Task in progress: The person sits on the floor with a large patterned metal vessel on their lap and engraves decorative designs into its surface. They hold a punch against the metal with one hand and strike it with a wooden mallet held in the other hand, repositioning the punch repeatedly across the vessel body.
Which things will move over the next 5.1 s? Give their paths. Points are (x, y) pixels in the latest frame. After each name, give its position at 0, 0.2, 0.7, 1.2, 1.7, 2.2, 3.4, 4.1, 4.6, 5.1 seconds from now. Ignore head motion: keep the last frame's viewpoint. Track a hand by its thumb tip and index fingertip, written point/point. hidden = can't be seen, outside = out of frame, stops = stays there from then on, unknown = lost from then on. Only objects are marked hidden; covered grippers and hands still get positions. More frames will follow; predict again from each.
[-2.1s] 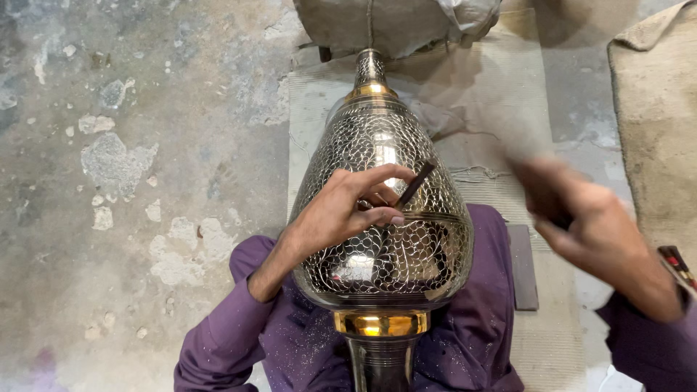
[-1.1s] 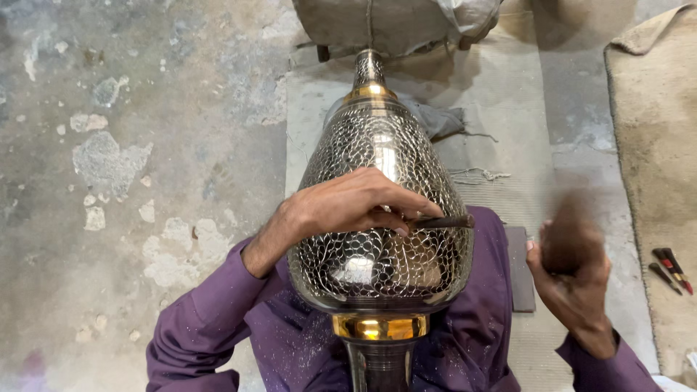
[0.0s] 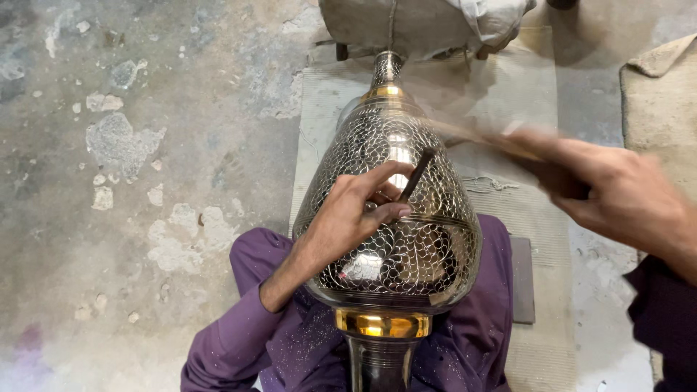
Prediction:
dark metal punch: (415, 177) (398, 177) (390, 176) (382, 173) (389, 174) (417, 173) (393, 170) (397, 173) (414, 175) (395, 168)
wooden mallet stick: (506, 150) (486, 76) (440, 66) (429, 84) (447, 117) (500, 106) (473, 120) (482, 122) (548, 61) (519, 100)
left hand: (406, 205)/(415, 174) (398, 205)/(399, 170) (398, 202)/(390, 170) (394, 194)/(378, 160) (401, 196)/(390, 165) (412, 201)/(418, 157) (405, 198)/(390, 163) (406, 198)/(396, 160) (409, 205)/(410, 162) (398, 200)/(394, 163)
right hand: (550, 183)/(538, 129) (534, 162)/(504, 102) (507, 145)/(472, 104) (497, 128)/(474, 66) (515, 124)/(461, 77) (543, 161)/(528, 96) (555, 129)/(510, 88) (564, 131)/(514, 86) (587, 140)/(567, 76) (582, 153)/(539, 99)

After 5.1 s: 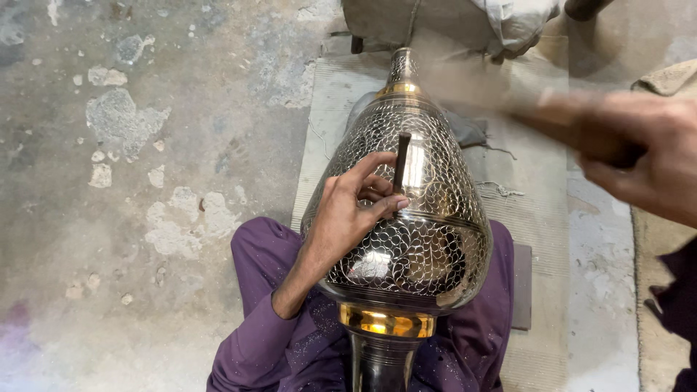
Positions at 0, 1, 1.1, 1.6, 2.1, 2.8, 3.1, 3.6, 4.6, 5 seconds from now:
dark metal punch: (400, 169) (427, 181) (428, 182) (411, 174) (409, 176) (429, 187) (424, 189) (435, 201) (442, 244) (437, 261)
wooden mallet stick: (528, 109) (526, 181) (551, 159) (534, 172) (523, 140) (575, 160) (531, 206) (540, 228) (501, 267) (521, 322)
left hand: (401, 201)/(399, 164) (407, 211)/(430, 169) (406, 211)/(430, 170) (407, 201)/(413, 164) (408, 205)/(412, 169) (407, 215)/(432, 173) (406, 218)/(427, 179) (414, 230)/(438, 192) (406, 250)/(443, 240) (405, 253)/(442, 254)
right hand: (588, 166)/(549, 110) (558, 228)/(555, 174) (565, 218)/(579, 162) (570, 220)/(559, 163) (564, 199)/(556, 141) (574, 240)/(586, 175) (571, 252)/(576, 191) (532, 279)/(561, 238) (489, 309)/(526, 275) (494, 311)/(522, 301)

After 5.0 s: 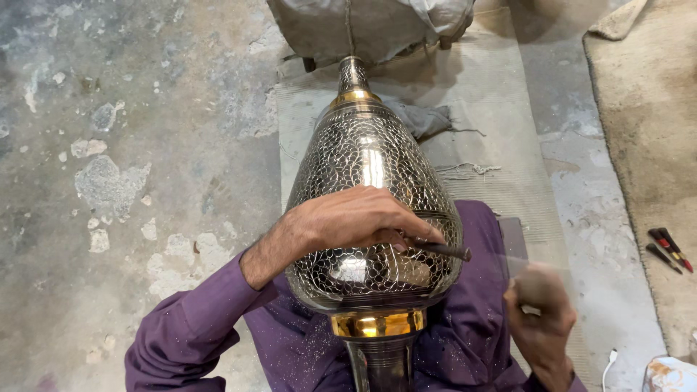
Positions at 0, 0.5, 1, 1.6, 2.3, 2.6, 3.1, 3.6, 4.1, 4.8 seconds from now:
large patterned metal vessel: (372, 215) (372, 215) (372, 215) (372, 215) (372, 215) (372, 215) (372, 215) (372, 215) (372, 215) (389, 189)
dark metal punch: (439, 248) (439, 233) (419, 198) (428, 204) (441, 227) (439, 230) (441, 224) (347, 177) (265, 259) (332, 265)
wooden mallet stick: (539, 290) (527, 259) (520, 230) (558, 198) (522, 249) (551, 285) (509, 252) (592, 266) (579, 269) (508, 231)
left hand: (406, 248)/(442, 241) (409, 244)/(442, 219) (404, 226)/(421, 188) (406, 232)/(426, 195) (407, 242)/(440, 219) (409, 242)/(442, 222) (411, 238)/(442, 212) (353, 205)/(351, 168) (286, 268)/(269, 251) (306, 240)/(306, 238)
right hand: (511, 284)/(535, 269) (518, 276)/(529, 264) (517, 272)/(538, 227) (536, 263)/(550, 209) (520, 289)/(548, 246) (515, 287)/(543, 257) (517, 284)/(537, 256) (525, 277)/(541, 265) (502, 265)/(518, 260) (473, 248)/(478, 235)

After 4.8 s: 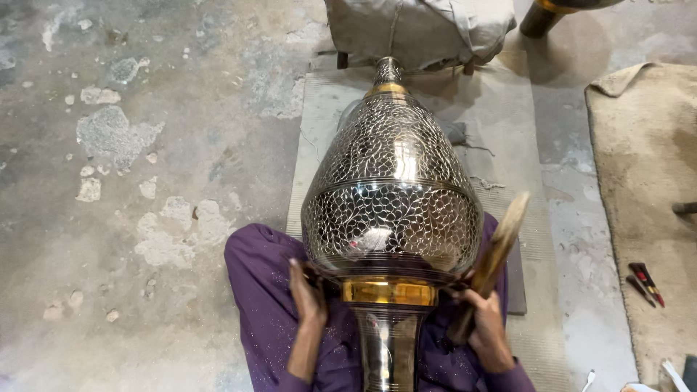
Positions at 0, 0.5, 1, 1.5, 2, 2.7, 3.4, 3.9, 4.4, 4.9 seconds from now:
large patterned metal vessel: (393, 196) (392, 193) (389, 193) (388, 170) (387, 160) (380, 152) stops
dark metal punch: (310, 278) (308, 264) (305, 249) (302, 233) (299, 218) (300, 183) (420, 148) (440, 157) (446, 162) (440, 157)
wooden mallet stick: (490, 267) (444, 301) (451, 298) (456, 250) (455, 239) (510, 280) (503, 205) (505, 177) (566, 147) (538, 179)
left hand: (289, 247)/(288, 246) (336, 244)/(355, 241) (301, 247)/(326, 234) (300, 210)/(333, 198) (303, 200)/(323, 193) (307, 182)/(302, 167) (412, 170)/(423, 129) (420, 177)/(439, 145) (420, 181)/(447, 149) (417, 181)/(440, 146)
right hand: (454, 280)/(460, 267) (432, 265)/(418, 252) (439, 272)/(430, 254) (434, 237)/(425, 218) (424, 233)/(412, 226) (442, 278)/(454, 265) (473, 271)/(482, 247) (498, 240)/(528, 204) (549, 214)/(586, 174) (553, 223)/(563, 165)

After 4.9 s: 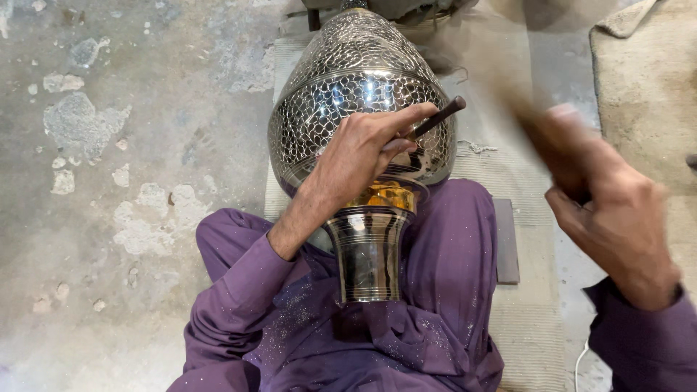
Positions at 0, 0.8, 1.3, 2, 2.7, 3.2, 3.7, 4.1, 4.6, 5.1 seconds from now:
dark metal punch: (435, 120) (428, 130) (424, 134) (438, 125) (439, 128) (433, 138) (425, 142) (433, 125) (446, 131) (434, 127)
wooden mallet stick: (539, 136) (501, 106) (528, 106) (490, 141) (585, 91) (568, 108) (499, 138) (510, 134) (538, 108) (565, 85)
left hand: (411, 147)/(433, 108) (405, 152)/(423, 117) (405, 157)/(419, 121) (414, 153)/(438, 115) (411, 155)/(433, 116) (407, 161)/(425, 127) (411, 162)/(423, 126) (412, 148)/(432, 114) (418, 151)/(446, 115) (415, 151)/(429, 114)
right hand: (555, 183)/(565, 120) (565, 161)/(570, 108) (567, 165)/(591, 108) (521, 198)/(525, 143) (557, 159)/(584, 113) (559, 160)/(574, 113) (571, 175)/(563, 132) (560, 188)/(553, 127) (580, 153)/(596, 92) (574, 139)/(608, 75)

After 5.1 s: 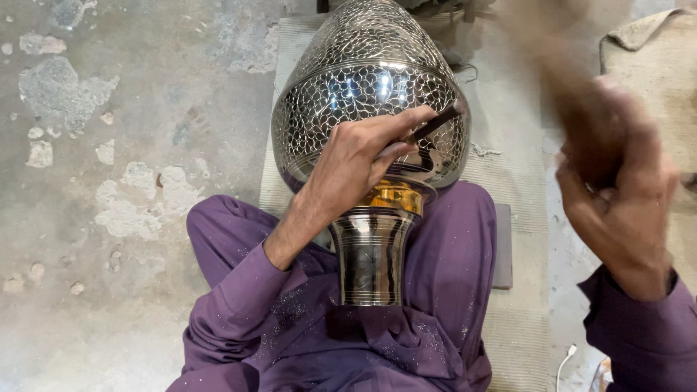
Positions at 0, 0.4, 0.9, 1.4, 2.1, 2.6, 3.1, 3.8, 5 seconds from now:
wooden mallet stick: (568, 93) (489, 110) (506, 116) (499, 126) (537, 110) (497, 105) (520, 117) (569, 93) (503, 109)
right hand: (571, 148)/(612, 86) (567, 148)/(564, 101) (578, 153)/(584, 110) (538, 181)/(543, 125) (572, 161)/(578, 99) (579, 159)/(571, 101) (593, 176)/(586, 111) (592, 162)/(621, 94) (606, 163)/(594, 109)

